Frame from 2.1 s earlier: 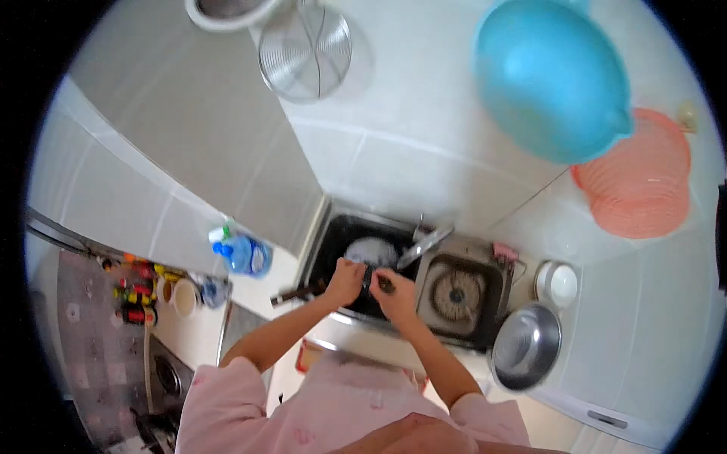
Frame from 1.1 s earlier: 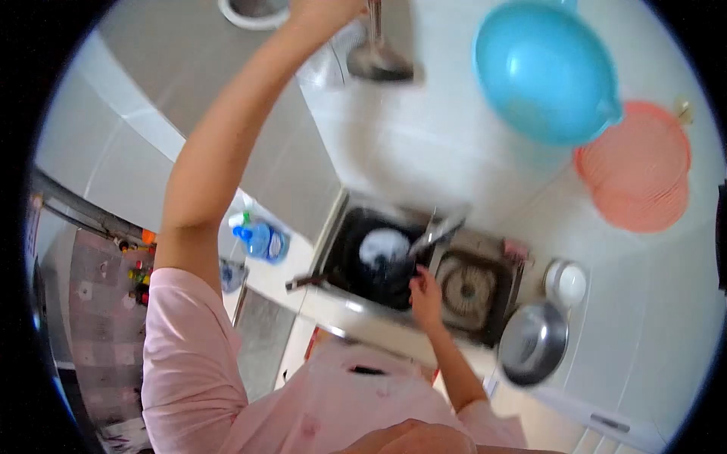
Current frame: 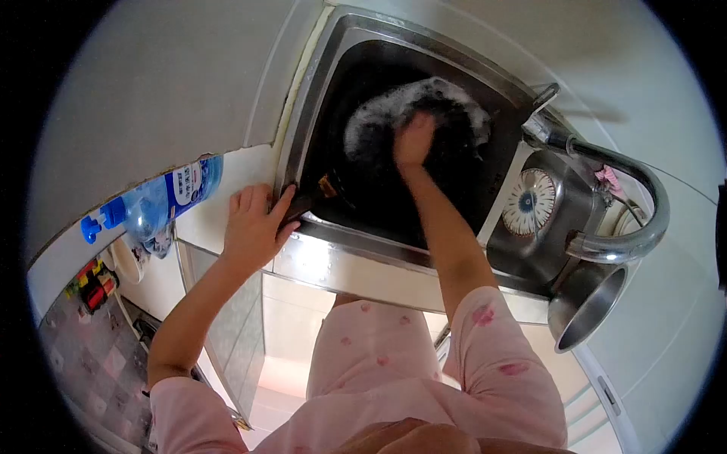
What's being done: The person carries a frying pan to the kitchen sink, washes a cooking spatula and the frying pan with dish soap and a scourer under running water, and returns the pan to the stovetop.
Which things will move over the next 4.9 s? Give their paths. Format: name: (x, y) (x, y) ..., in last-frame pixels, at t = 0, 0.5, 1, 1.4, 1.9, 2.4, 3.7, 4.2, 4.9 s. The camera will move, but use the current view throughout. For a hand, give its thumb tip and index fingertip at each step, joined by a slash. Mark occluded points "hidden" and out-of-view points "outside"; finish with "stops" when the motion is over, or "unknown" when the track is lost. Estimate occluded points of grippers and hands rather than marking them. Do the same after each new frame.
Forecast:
black frying pan with brown handle: (403, 138) (393, 142) (390, 143) (396, 143) (390, 141) (395, 151) stops
steel wool scourer: (420, 117) (349, 154) (433, 86) (433, 176) (444, 110) (433, 177) (429, 119) (385, 103) (375, 103)
right hand: (404, 125)/(418, 110) (354, 169)/(354, 149) (395, 77)/(410, 74) (426, 189)/(419, 172) (432, 117)/(420, 103) (431, 193)/(431, 184) (414, 138)/(417, 134) (377, 130)/(378, 115) (360, 126)/(372, 107)

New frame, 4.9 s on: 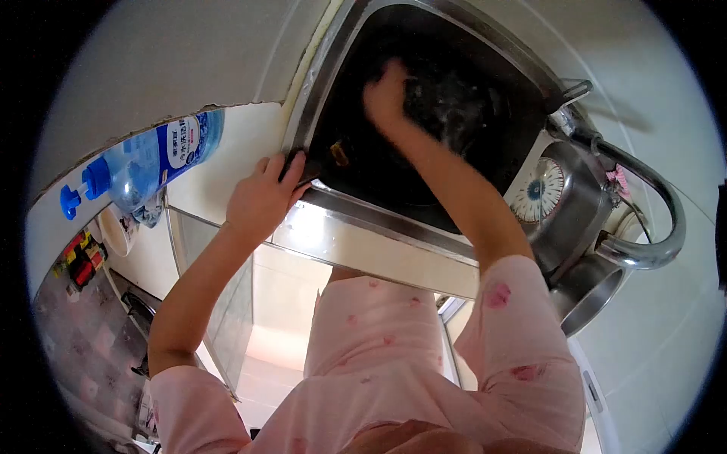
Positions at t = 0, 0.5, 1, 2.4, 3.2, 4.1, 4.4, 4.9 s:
steel wool scourer: (394, 70) (403, 57) (370, 142) (364, 130) (426, 74) (411, 71) (366, 108) (449, 88)
right hand: (376, 92)/(391, 74) (418, 74)/(401, 63) (377, 145)/(382, 138) (371, 133)/(370, 120) (420, 101)/(419, 89) (388, 80)/(400, 70) (373, 120)/(375, 103) (443, 100)/(439, 89)

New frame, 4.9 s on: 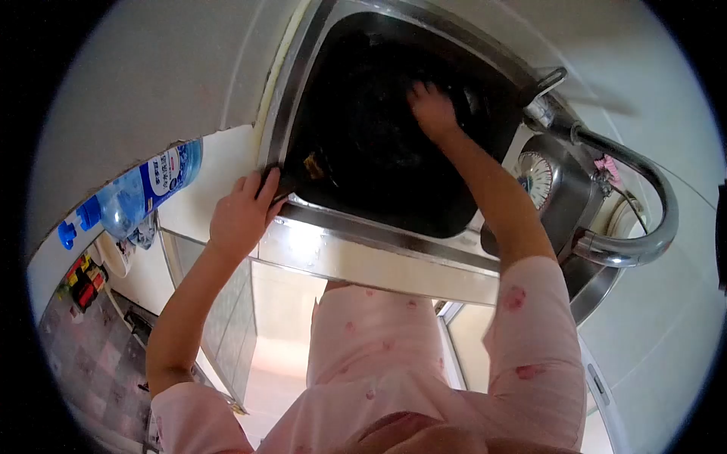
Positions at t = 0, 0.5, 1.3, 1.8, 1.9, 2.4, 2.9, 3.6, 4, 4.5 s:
steel wool scourer: (423, 91) (440, 119) (432, 98) (415, 154) (354, 161) (417, 84) (371, 79) (342, 108) (365, 90) (347, 138)
right hand: (418, 104)/(414, 93) (434, 135)/(431, 130) (430, 105)/(425, 97) (410, 166)/(409, 159) (361, 160)/(361, 150) (406, 106)/(405, 102) (369, 102)/(366, 91) (354, 122)/(353, 109) (371, 117)/(370, 112) (359, 142)/(354, 137)

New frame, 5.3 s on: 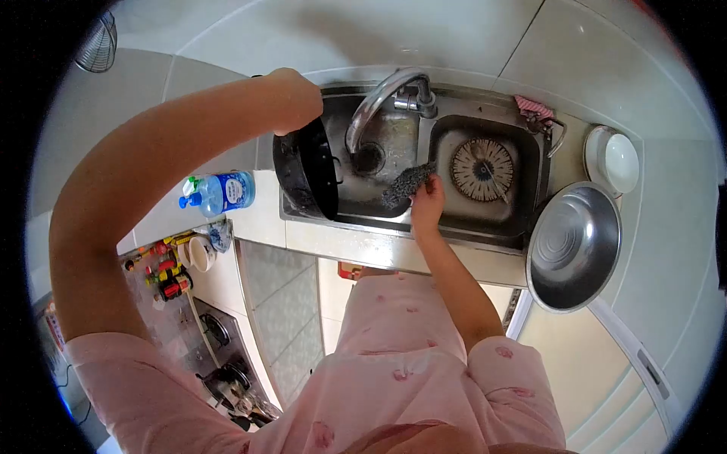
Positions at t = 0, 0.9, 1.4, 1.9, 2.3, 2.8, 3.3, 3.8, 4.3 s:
black frying pan with brown handle: (307, 165) (338, 162) (334, 161) (334, 161) (334, 161) (334, 161) (323, 153) (326, 151) (330, 152)
steel wool scourer: (409, 184) (290, 157) (290, 157) (290, 157) (290, 157) (290, 157) (291, 156) (289, 119) (294, 124)
chrome faucet lever: (416, 86) (399, 81) (411, 81) (404, 84) stops
left hand: (276, 123)/(281, 118) (286, 215)/(283, 199) (365, 135)/(369, 140) (356, 147)/(359, 142) (355, 159)/(339, 153) (375, 157)/(376, 148) (299, 191)/(295, 177) (293, 200)/(288, 186) (295, 200)/(289, 186)
right hand: (419, 182)/(420, 172) (375, 99)/(392, 97) (397, 88)/(406, 89) (380, 109)/(388, 109) (355, 136)/(346, 145) (369, 158)/(374, 158) (356, 180)/(355, 168) (356, 121)/(366, 111) (366, 142)/(356, 138)

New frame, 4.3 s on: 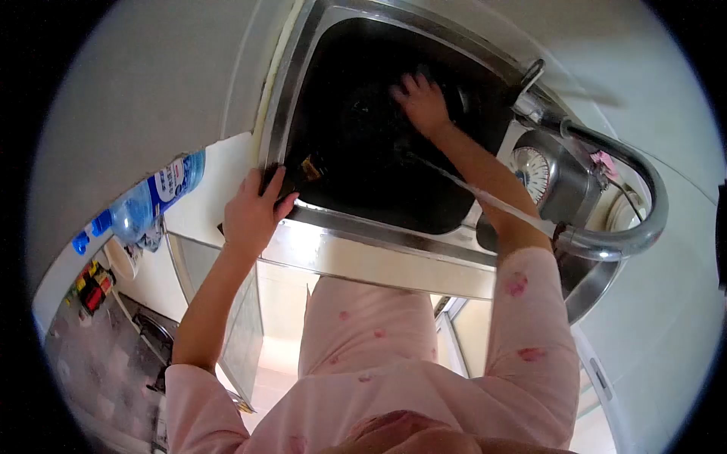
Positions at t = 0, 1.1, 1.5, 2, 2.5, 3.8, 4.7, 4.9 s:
black frying pan with brown handle: (384, 127) (381, 130) (384, 127) (383, 126) (382, 126) (509, 235) (400, 142) (388, 137)
steel wool scourer: (413, 82) (422, 94) (401, 84) (353, 154) (334, 90) (618, 332) (447, 194) (413, 181)
left hand: (293, 196)/(280, 168) (294, 197)/(281, 170) (296, 195)/(282, 167) (296, 201)/(282, 173) (295, 194)/(281, 168) (495, 188)/(502, 144) (288, 219)/(287, 185) (292, 217)/(292, 190)
right hand: (403, 106)/(389, 94) (407, 116)/(405, 98) (392, 100)/(393, 86) (358, 160)/(355, 153) (335, 98)/(349, 75) (493, 207)/(505, 195) (409, 146)/(404, 123) (405, 94)/(412, 82)

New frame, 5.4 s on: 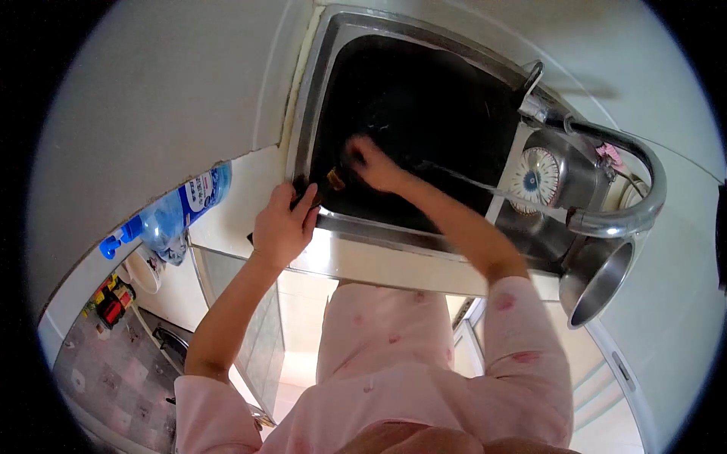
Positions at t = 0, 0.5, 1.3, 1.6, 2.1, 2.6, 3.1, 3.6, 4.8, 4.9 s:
steel wool scourer: (352, 153) (359, 174) (346, 130) (393, 186) (434, 138) (444, 100) (426, 116) (377, 180) (365, 138) (403, 154)
right hand: (349, 162)/(349, 150) (364, 188)/(353, 169) (343, 130)/(347, 114) (396, 193)/(386, 174) (428, 152)/(420, 134) (427, 107)/(437, 93) (425, 128)/(411, 117) (375, 192)/(372, 173) (364, 154)/(356, 136) (403, 170)/(398, 154)

